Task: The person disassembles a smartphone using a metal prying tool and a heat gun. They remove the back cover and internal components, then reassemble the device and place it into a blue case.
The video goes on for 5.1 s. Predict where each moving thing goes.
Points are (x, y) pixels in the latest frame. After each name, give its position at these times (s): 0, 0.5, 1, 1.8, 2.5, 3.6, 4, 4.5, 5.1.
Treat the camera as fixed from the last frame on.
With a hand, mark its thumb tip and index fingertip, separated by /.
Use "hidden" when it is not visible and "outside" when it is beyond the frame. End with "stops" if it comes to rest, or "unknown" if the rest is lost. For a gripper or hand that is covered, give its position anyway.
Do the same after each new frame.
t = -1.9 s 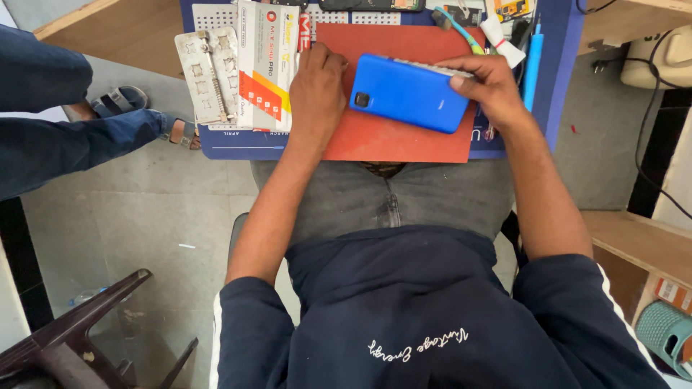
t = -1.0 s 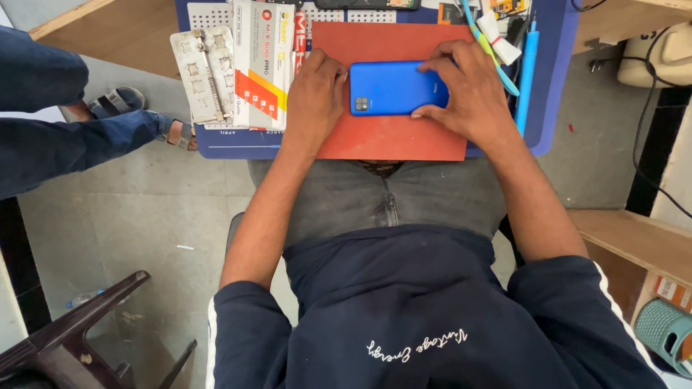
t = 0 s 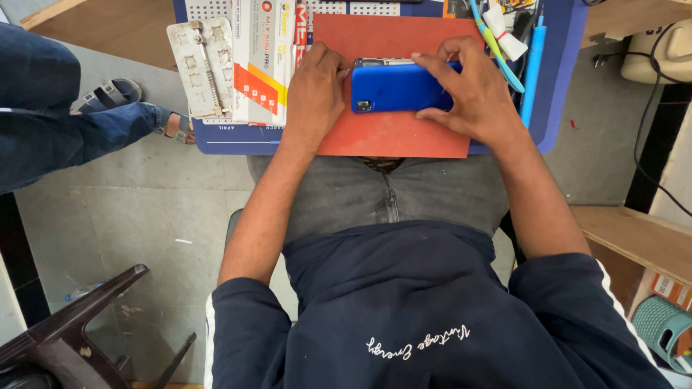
blue phone back cover: (405, 88) (407, 119) (407, 120) (413, 121) (411, 129) (405, 131) (403, 131) stops
blue precision screwdriver: (532, 73) (532, 73) (532, 73) (532, 73) (532, 73) (584, 40) (403, 67) (385, 66) (383, 70)
left hand: (343, 72)/(342, 69) (344, 75)/(343, 73) (340, 77)/(341, 75) (335, 121)/(353, 102) (352, 129)/(362, 120) (355, 134)/(367, 123) stops
right hand: (421, 120)/(418, 58) (431, 121)/(441, 123) (430, 125)/(431, 121) (436, 131)/(430, 117) (570, 44)/(572, 33) (591, 54)/(637, 30) (424, 63)/(463, 8) (399, 65)/(429, 12) (395, 75)/(422, 24)

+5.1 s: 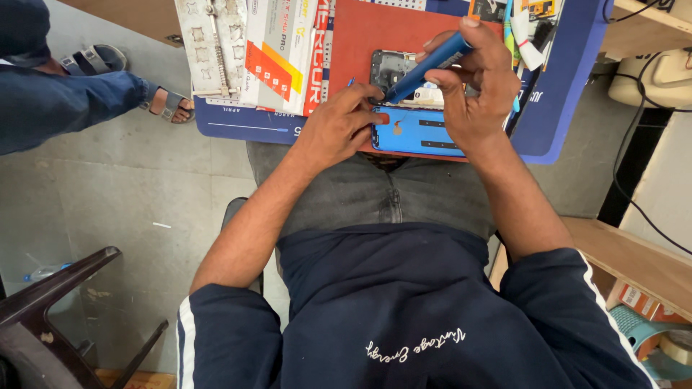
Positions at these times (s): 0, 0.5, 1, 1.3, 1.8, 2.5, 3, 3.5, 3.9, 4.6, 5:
blue precision screwdriver: (430, 65) (430, 65) (415, 85) (414, 91) (427, 78) (433, 78) (432, 79) (430, 81) (430, 81) (432, 80) (413, 98)
left hand: (369, 132)/(382, 120) (369, 132)/(383, 119) (368, 133)/(383, 120) (377, 151)/(381, 121) (369, 166)/(378, 124) stops
right hand: (425, 71)/(466, 20) (425, 72)/(465, 24) (397, 100)/(426, 71) (401, 101)/(427, 78) (413, 90)/(443, 60) (424, 89)/(463, 52) (421, 93)/(458, 55) (420, 94)/(457, 59) (421, 94)/(458, 60) (421, 93)/(458, 59) (399, 110)/(428, 92)

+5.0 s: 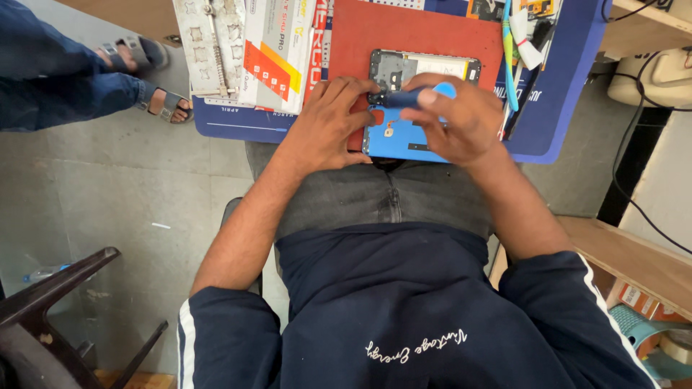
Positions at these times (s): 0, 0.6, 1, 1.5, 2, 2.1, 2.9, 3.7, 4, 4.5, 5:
blue precision screwdriver: (412, 97) (420, 93) (428, 86) (451, 83) (455, 64) (452, 64) (425, 93) (432, 87) (430, 87) (460, 81) (524, 62)
left hand: (365, 163)/(370, 124) (374, 146)/(366, 115) (376, 116)/(377, 87) (380, 120)/(380, 96) (378, 121)/(376, 113) (379, 124)/(377, 116) (383, 129)/(379, 121) (393, 130)/(385, 123) (384, 119)/(380, 105) (393, 120)/(390, 108) (394, 125)/(397, 111)
right hand: (398, 109)/(427, 91) (402, 103)/(435, 84) (410, 99)/(447, 72) (437, 96)/(498, 51) (447, 66)/(505, 14) (443, 67)/(499, 14) (410, 105)/(444, 80) (410, 101)/(448, 73) (412, 101)/(448, 71) (449, 89)/(514, 39) (508, 69)/(609, 12)

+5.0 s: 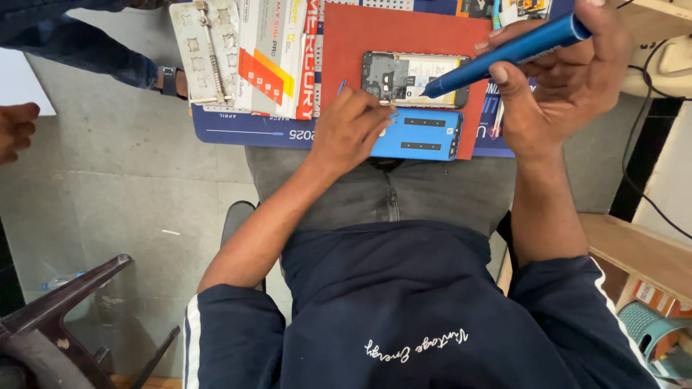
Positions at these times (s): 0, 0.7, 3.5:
blue precision screwdriver: (505, 56) (538, 48) hidden
left hand: (388, 124)/(390, 110) (382, 114)/(381, 103) (375, 123)/(386, 97)
right hand: (490, 64)/(583, 3) (524, 58)/outside (442, 9)/outside

